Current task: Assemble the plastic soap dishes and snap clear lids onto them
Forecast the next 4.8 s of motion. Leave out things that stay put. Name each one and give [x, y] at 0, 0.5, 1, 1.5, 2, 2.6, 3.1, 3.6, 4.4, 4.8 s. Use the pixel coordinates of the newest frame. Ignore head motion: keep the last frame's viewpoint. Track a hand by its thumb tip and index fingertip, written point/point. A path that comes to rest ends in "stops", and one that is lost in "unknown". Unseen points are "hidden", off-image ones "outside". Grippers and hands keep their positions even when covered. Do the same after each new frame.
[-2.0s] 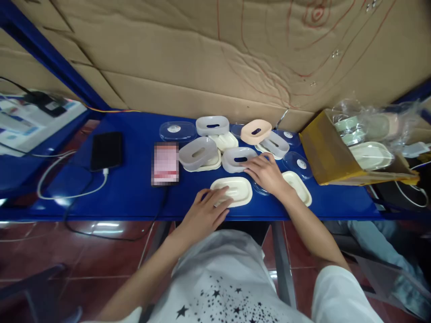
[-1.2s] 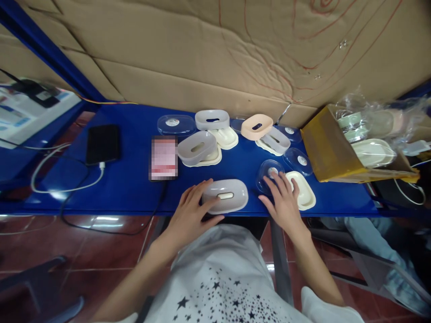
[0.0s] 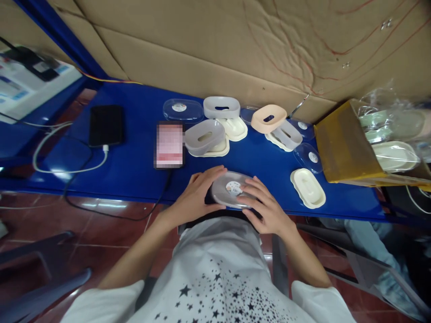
grey slotted soap dish tray: [232, 191] [271, 156] stops
clear lid with sticker: [233, 188] [272, 152] stops
cream soap dish base: [308, 188] [308, 188] [270, 189] [241, 183] [238, 185] [236, 176] hidden hidden hidden hidden
grey slotted soap dish tray: [205, 136] [205, 136] [205, 136] [205, 136] [211, 142] [243, 189] [238, 183] [238, 183] [237, 184] [247, 190]
clear lid with sticker: [309, 157] [309, 157] [309, 157] [309, 157] [309, 157] [309, 157] [309, 157] [309, 157] [308, 164] [280, 187]
left hand: [226, 206]/[227, 171] [224, 194]/[225, 169] [219, 183]/[222, 166] [221, 175]/[225, 158] [210, 159]/[213, 153] [227, 207]/[237, 206] [224, 199]/[227, 194] [214, 157]/[217, 156] [215, 168]/[219, 161] [232, 205]/[239, 188]
right hand: [245, 211]/[235, 202] [274, 184]/[281, 165] [266, 206]/[261, 199] [248, 201]/[246, 186] [247, 202]/[243, 188] [252, 206]/[249, 190] [247, 204]/[241, 193] [250, 201]/[247, 188] [295, 178]/[307, 164] [286, 200]/[289, 182]

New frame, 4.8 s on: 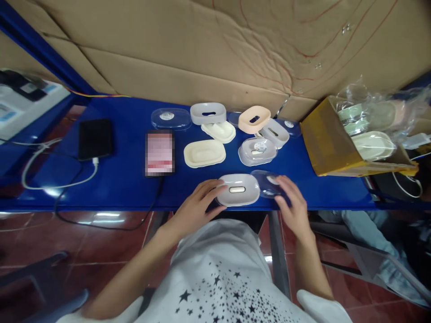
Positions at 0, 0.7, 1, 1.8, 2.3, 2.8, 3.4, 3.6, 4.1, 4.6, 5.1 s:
grey slotted soap dish tray: [237, 189] [235, 190] [235, 191] [273, 179] stops
clear lid with sticker: [267, 183] [233, 187] [235, 187] [274, 176] stops
cream soap dish base: [205, 153] [205, 153] [205, 153] [203, 154] [214, 175] [212, 182] hidden hidden hidden hidden hidden
grey slotted soap dish tray: [274, 133] [274, 133] [274, 133] [274, 133] [271, 134] [224, 170] [211, 182] [214, 182] [213, 180] [215, 190] [212, 187]
clear lid with sticker: [290, 127] [290, 127] [291, 130] [291, 155] [293, 159] [295, 164] [295, 164] [295, 164] [307, 179] [216, 187] [213, 184]
left hand: [224, 206]/[229, 188] [229, 204]/[228, 185] [228, 206]/[228, 185] [226, 170]/[228, 154] [206, 191]/[213, 186] [203, 197]/[201, 190] [208, 199]/[210, 185] [208, 197]/[209, 186] [207, 196]/[209, 185] [209, 203]/[202, 170] [211, 203]/[206, 171]
right hand: [276, 195]/[277, 178] [291, 146]/[291, 132] [290, 137]/[288, 131] [295, 160]/[285, 151] [271, 146]/[267, 140] [246, 187]/[238, 184] [225, 200]/[219, 195] [258, 190]/[248, 181] [302, 189]/[314, 178] [224, 208]/[216, 192] [221, 206]/[212, 188]

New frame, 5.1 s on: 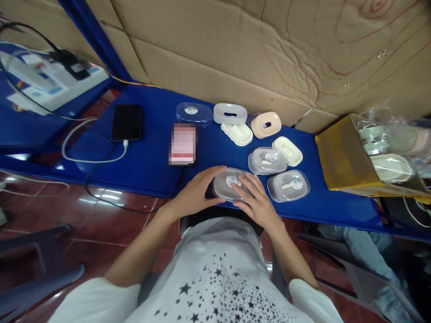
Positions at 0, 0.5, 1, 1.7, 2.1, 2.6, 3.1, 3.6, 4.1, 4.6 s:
grey slotted soap dish tray: [288, 187] [288, 187] [288, 187] [303, 186] [312, 170] [307, 169] stops
clear lid with sticker: [290, 184] [290, 184] [290, 184] [303, 184] [309, 167] stops
grey slotted soap dish tray: [233, 185] [234, 187] [234, 185] [257, 200] [287, 190] stops
clear lid with sticker: [233, 182] [235, 184] [234, 182] [257, 198] [287, 187] stops
cream soap dish base: [288, 151] [288, 151] [288, 151] [288, 151] [288, 151] [286, 141] [224, 185] [231, 186] hidden hidden
peach slotted soap dish tray: [266, 125] [266, 125] [266, 125] [266, 125] [266, 125] [267, 124] [233, 154] [223, 172] [221, 177] [223, 178]
clear lid with sticker: [269, 124] [269, 124] [269, 124] [269, 124] [269, 124] [269, 124] [269, 124] [269, 124] [259, 124] [264, 130]
left hand: [226, 200]/[225, 169] [227, 201]/[227, 170] [226, 199]/[230, 172] [246, 215]/[251, 193] [278, 200]/[281, 174] [262, 136]/[267, 130] [219, 174]/[225, 167] [216, 192]/[223, 184] [215, 193]/[218, 189] [216, 195]/[214, 174]
right hand: [235, 204]/[232, 185] [239, 204]/[240, 190] [240, 202]/[236, 186] [294, 199]/[302, 184] [315, 180]/[309, 166] [286, 150]/[285, 148] [233, 191]/[233, 191] [247, 192]/[238, 178] [259, 137]/[254, 131] [283, 138]/[277, 131]

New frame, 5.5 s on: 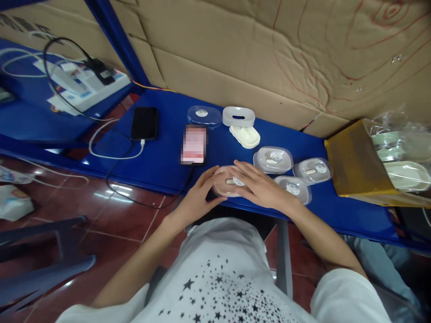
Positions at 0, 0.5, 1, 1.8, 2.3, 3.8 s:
peach slotted soap dish tray: [230, 182] [231, 184] [269, 156] [290, 138] stops
clear lid with sticker: [232, 179] [232, 181] [270, 152] [292, 135] stops
cream soap dish base: [245, 135] [245, 135] [245, 135] [226, 175] [224, 184] hidden
grey slotted soap dish tray: [238, 117] [238, 117] [238, 117] [237, 120] [233, 168] [238, 167]
clear lid with sticker: [205, 116] [205, 116] [205, 116] [205, 116] [205, 116] [220, 113]
left hand: [223, 197]/[225, 174] [226, 198]/[223, 171] [226, 174]/[229, 147] [226, 190]/[241, 180] [224, 196]/[213, 164] [222, 125]/[223, 105]
right hand: [234, 194]/[226, 170] [232, 200]/[227, 172] [268, 173]/[275, 138] [246, 136]/[242, 120] [248, 178]/[238, 175] [242, 198]/[235, 183]

